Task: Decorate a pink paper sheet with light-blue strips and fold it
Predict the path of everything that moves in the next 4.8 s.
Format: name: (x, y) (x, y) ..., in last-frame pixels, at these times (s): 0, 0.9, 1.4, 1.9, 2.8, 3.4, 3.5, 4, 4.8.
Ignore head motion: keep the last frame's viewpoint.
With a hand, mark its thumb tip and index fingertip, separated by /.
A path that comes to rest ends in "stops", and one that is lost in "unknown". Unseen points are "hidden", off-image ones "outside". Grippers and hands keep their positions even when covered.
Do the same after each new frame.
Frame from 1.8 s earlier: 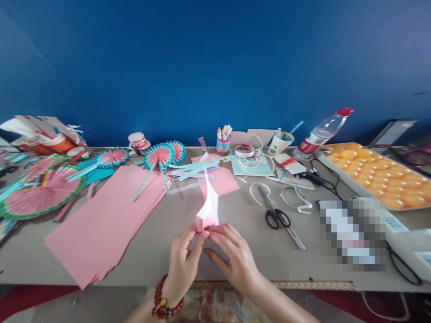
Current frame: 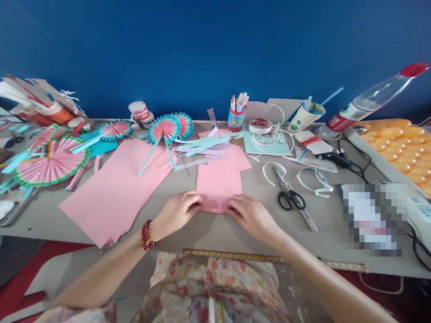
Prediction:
right hand: (226, 209)/(228, 212) (224, 204)/(228, 206) (224, 204)/(227, 206) (225, 204)/(228, 206) (223, 204)/(228, 207) (224, 205)/(229, 208) (227, 205)/(230, 208) (231, 205)/(239, 207) (231, 207)/(238, 207)

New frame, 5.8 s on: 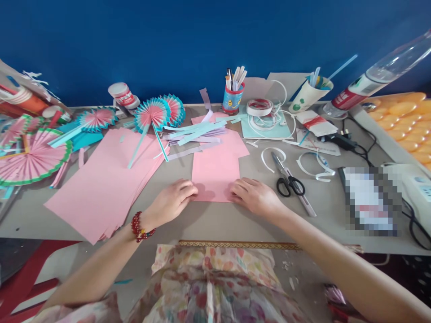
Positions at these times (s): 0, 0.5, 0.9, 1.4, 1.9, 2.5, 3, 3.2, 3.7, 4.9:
left hand: (190, 194)/(197, 197) (186, 201)/(205, 199) (175, 204)/(193, 200) (211, 254)/(219, 206) (198, 246)/(207, 210) (184, 218)/(195, 213) (203, 206)/(214, 201) (194, 206)/(210, 196) (205, 206)/(206, 207) (196, 196)/(194, 199)
right hand: (231, 196)/(233, 195) (235, 199)/(218, 200) (235, 199)/(219, 199) (243, 203)/(226, 200) (259, 208)/(238, 202) (223, 201)/(223, 201) (218, 219)/(214, 210) (248, 211)/(248, 204) (233, 208)/(230, 212) (237, 199)/(241, 204)

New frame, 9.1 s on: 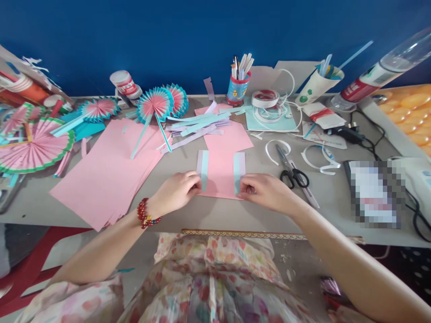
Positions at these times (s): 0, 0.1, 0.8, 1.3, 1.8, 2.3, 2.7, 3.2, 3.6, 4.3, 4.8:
left hand: (196, 187)/(197, 192) (196, 187)/(197, 192) (196, 189)/(205, 187) (202, 203)/(217, 195) (209, 241)/(217, 196) (203, 236)/(211, 196) (195, 226)/(201, 195) (184, 211)/(189, 197) (211, 211)/(219, 188) (213, 200)/(217, 195) (202, 197)/(201, 200)
right hand: (241, 193)/(247, 195) (241, 193)/(246, 195) (243, 195)/(237, 194) (238, 201)/(227, 198) (241, 204)/(227, 197) (256, 211)/(241, 199) (259, 212)/(243, 198) (225, 196)/(225, 197) (213, 207)/(213, 204) (231, 204)/(225, 200) (235, 201)/(233, 204)

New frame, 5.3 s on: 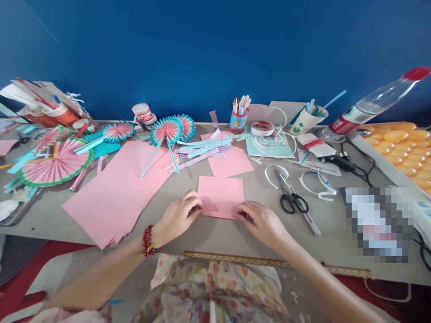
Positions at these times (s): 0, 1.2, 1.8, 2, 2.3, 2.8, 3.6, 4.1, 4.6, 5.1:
left hand: (201, 208)/(200, 211) (204, 210)/(199, 213) (203, 210)/(199, 213) (203, 210)/(198, 213) (203, 210)/(199, 213) (202, 210)/(199, 213) (202, 209)/(199, 213) (203, 210)/(199, 214) (195, 211)/(202, 214) (195, 222)/(212, 217)
right hand: (238, 213)/(238, 218) (238, 211)/(238, 213) (238, 212)/(238, 213) (237, 212)/(238, 214) (237, 213)/(238, 214) (237, 213)/(244, 215) (237, 214)/(243, 216) (238, 215)/(240, 215) (241, 215)/(238, 217) (238, 222)/(226, 218)

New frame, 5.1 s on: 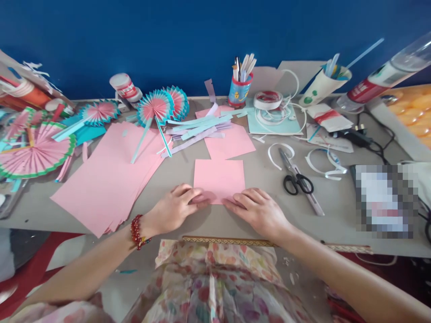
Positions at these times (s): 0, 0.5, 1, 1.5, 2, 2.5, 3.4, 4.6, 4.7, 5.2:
pink paper sheet with light-blue strips: (219, 181) (220, 181) (219, 182) (218, 181) (224, 193) (218, 179) (216, 181) (215, 178) stops
left hand: (193, 207)/(210, 202) (207, 244)/(212, 202) (200, 240)/(205, 202) (187, 223)/(195, 201) (218, 212)/(222, 191) (202, 192)/(215, 180) (202, 198)/(203, 202) (199, 190)/(197, 195) (199, 190)/(197, 194) (198, 187)/(196, 191)
right hand: (238, 206)/(225, 202) (244, 208)/(227, 202) (255, 215)/(241, 201) (234, 202)/(229, 201) (219, 216)/(215, 208) (245, 207)/(249, 190) (244, 202)/(240, 203) (238, 192)/(242, 195) (238, 191)/(241, 194) (235, 187)/(240, 190)

